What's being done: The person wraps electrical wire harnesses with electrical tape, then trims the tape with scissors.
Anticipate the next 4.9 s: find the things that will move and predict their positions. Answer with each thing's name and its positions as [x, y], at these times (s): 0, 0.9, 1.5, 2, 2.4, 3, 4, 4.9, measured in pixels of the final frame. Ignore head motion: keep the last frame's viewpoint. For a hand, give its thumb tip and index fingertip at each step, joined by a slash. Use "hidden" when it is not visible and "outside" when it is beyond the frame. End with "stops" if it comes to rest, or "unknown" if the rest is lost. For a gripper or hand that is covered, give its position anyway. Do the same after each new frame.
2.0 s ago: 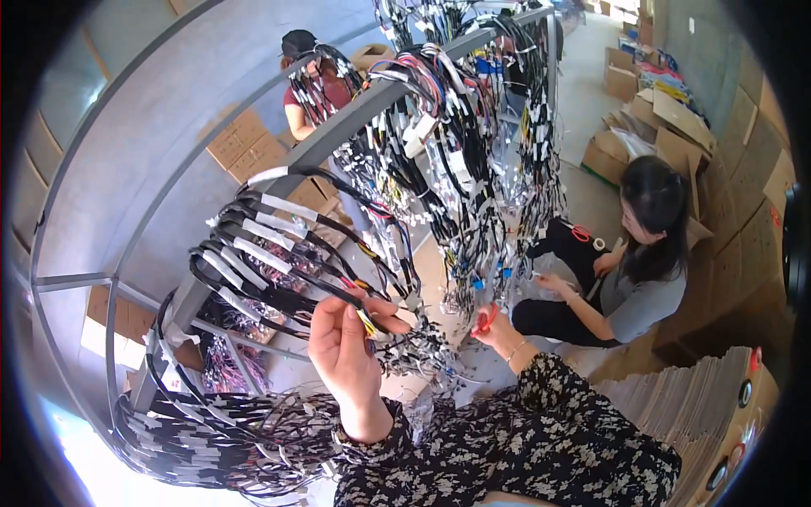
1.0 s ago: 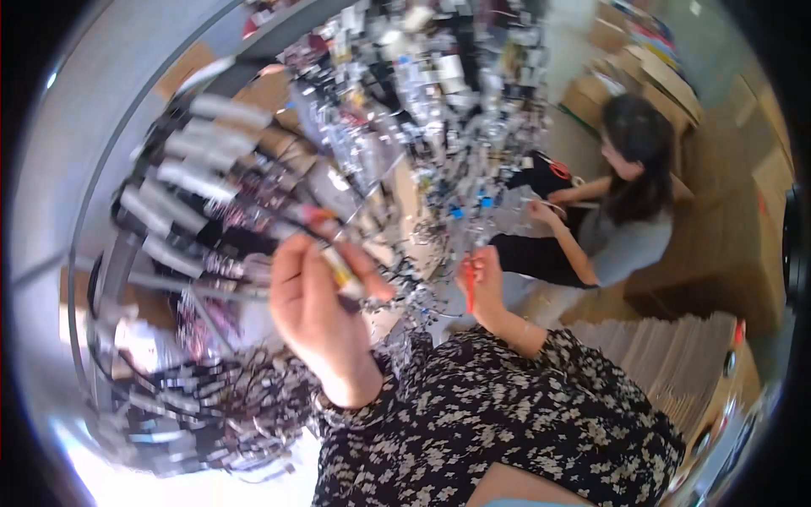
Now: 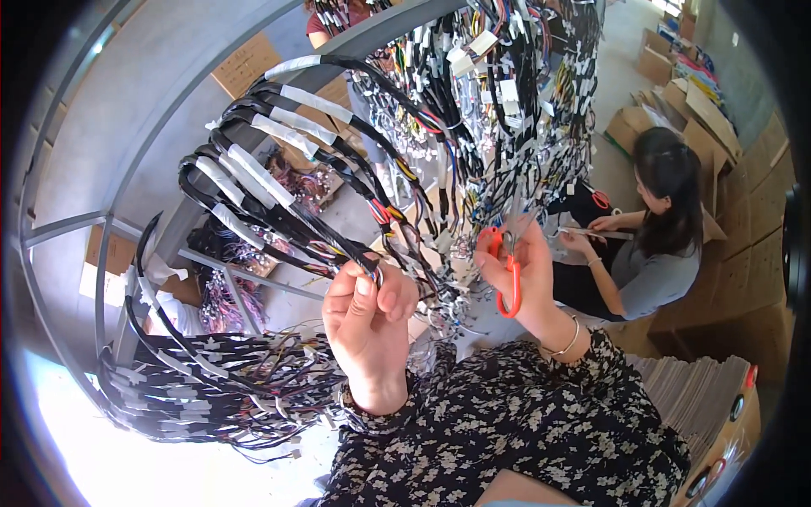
red-handled scissors: [508, 253] [350, 250] [404, 280] [390, 268] [401, 263] [458, 246] [472, 242] [434, 276]
black wire harness with white label: [310, 221] [264, 247] [253, 265] [238, 272] [256, 268] [261, 272] [263, 263] [308, 250]
left hand: [355, 279]/[371, 259] [354, 302]/[314, 303] [343, 326]/[346, 299] [355, 326]/[343, 298] [362, 313]/[367, 287] [394, 291]/[391, 261] [400, 276]/[389, 258] [380, 299]/[366, 269]
right hand: [478, 255]/[502, 238] [328, 275]/[348, 219] [411, 258]/[414, 238] [396, 246]/[407, 224] [402, 232]/[427, 226] [469, 231]/[478, 218] [433, 242]/[458, 205] [393, 300]/[424, 256]

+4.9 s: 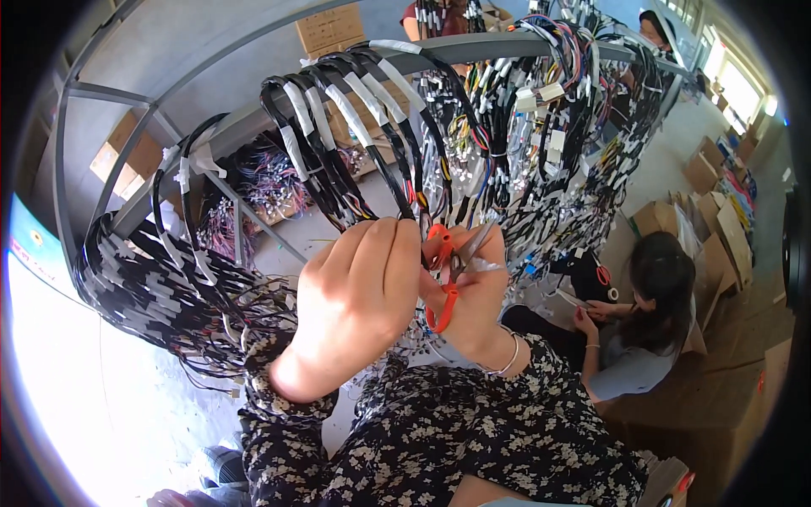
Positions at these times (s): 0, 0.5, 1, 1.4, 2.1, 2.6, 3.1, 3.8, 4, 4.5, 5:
red-handled scissors: [450, 264] [444, 264] [444, 268] [446, 268] [468, 243] [471, 327] [459, 344] [466, 329] [513, 368] [560, 486] outside
left hand: [399, 262]/[402, 228] [351, 219]/[350, 198] [391, 240]/[394, 222] [392, 226]/[393, 204] [309, 262]/[313, 247] [428, 448]/[441, 445] [385, 224]/[360, 213] [346, 149]/[343, 127] [447, 158]/[447, 139] [577, 249]/[575, 239] [586, 299]/[589, 261]
right hand: [406, 271]/[448, 243] [402, 270]/[441, 242] [404, 277]/[443, 248] [407, 270]/[448, 248] [432, 238]/[467, 225] [449, 316]/[475, 316] [438, 336]/[461, 336] [450, 330]/[474, 332] [498, 364]/[518, 368] [549, 490]/[574, 484] outside

